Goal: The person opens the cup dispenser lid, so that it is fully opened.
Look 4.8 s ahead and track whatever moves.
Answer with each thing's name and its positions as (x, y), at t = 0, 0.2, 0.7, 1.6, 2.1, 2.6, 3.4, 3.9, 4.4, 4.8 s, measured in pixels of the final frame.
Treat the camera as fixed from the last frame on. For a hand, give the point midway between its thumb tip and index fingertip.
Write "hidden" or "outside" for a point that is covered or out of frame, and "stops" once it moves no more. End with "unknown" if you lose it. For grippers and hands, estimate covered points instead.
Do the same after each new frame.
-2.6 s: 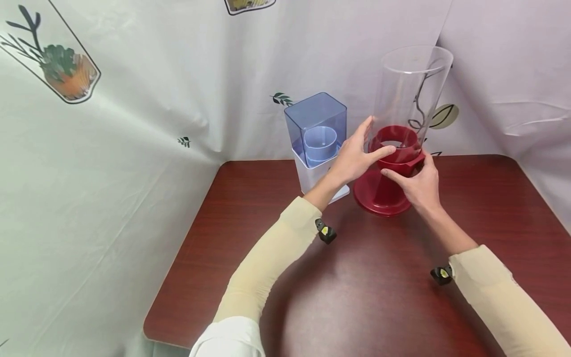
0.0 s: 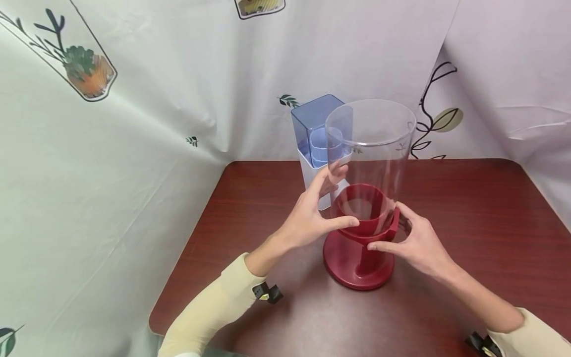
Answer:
clear cylindrical dispenser lid: (367, 164) (361, 169) (360, 176) stops
left hand: (350, 198) (345, 204) (342, 213) (344, 208) (337, 180) (343, 133) (377, 134) (380, 140) (379, 137) (380, 135)

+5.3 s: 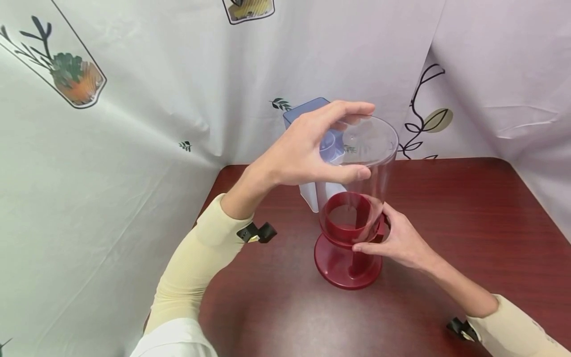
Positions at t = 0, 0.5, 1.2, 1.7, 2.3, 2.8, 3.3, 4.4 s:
clear cylindrical dispenser lid: (353, 178) (353, 176) (351, 174) (356, 177) (351, 174) (350, 171) (354, 173) (331, 158)
left hand: (369, 140) (367, 135) (365, 131) (370, 138) (364, 131) (363, 128) (366, 129) (335, 107)

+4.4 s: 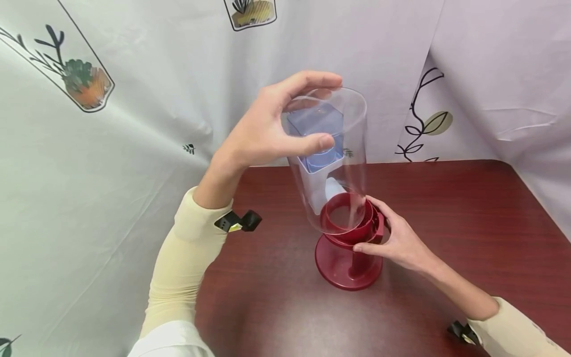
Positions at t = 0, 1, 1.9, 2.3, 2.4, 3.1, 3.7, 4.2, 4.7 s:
clear cylindrical dispenser lid: (330, 159) (276, 169) (272, 191) (271, 194) (271, 194) (268, 192) (262, 185) stops
red cup dispenser base: (350, 244) (349, 244) (365, 233) (382, 220) (387, 216) (398, 201) (398, 193) (394, 187) (393, 183)
left hand: (333, 110) (266, 118) (264, 157) (265, 164) (264, 165) (260, 165) (253, 158) (251, 155) (254, 153)
right hand: (358, 223) (352, 225) (372, 210) (391, 196) (398, 192) (411, 177) (409, 168) (405, 162) (403, 160)

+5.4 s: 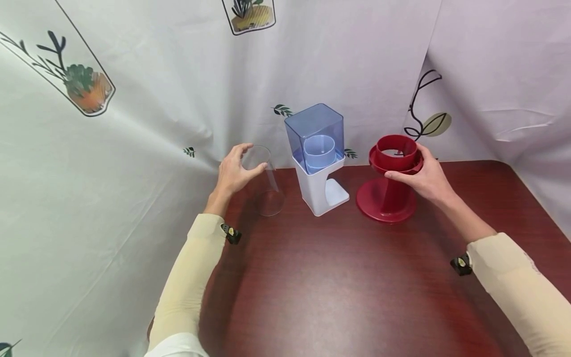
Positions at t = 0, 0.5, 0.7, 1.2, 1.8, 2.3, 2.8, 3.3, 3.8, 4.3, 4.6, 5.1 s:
left hand: (253, 154) (253, 152) (250, 147) (255, 130) (278, 123) (292, 135) (299, 147) (302, 156) (304, 164) stops
right hand: (399, 157) (400, 154) (400, 153) (406, 145) (385, 145) (362, 145) (348, 127) (334, 121) (325, 121) (319, 127) stops

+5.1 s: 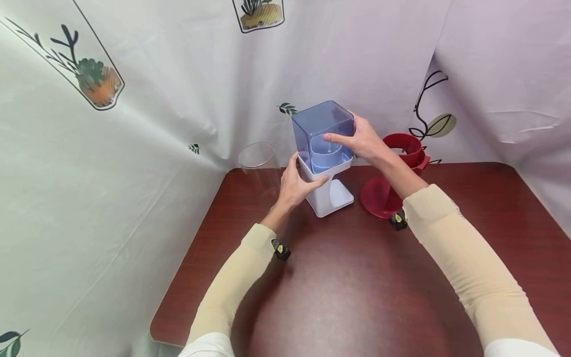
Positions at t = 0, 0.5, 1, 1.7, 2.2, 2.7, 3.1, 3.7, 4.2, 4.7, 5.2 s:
white cup dispenser with blue square lid: (324, 161) (327, 164) (335, 177) (347, 195) (356, 205) (361, 209) stops
left hand: (310, 163) (311, 168) (317, 181) (327, 203) (335, 213) stops
right hand: (327, 124) (330, 126) (343, 132) (361, 154) (372, 166) (378, 172) (375, 172) stops

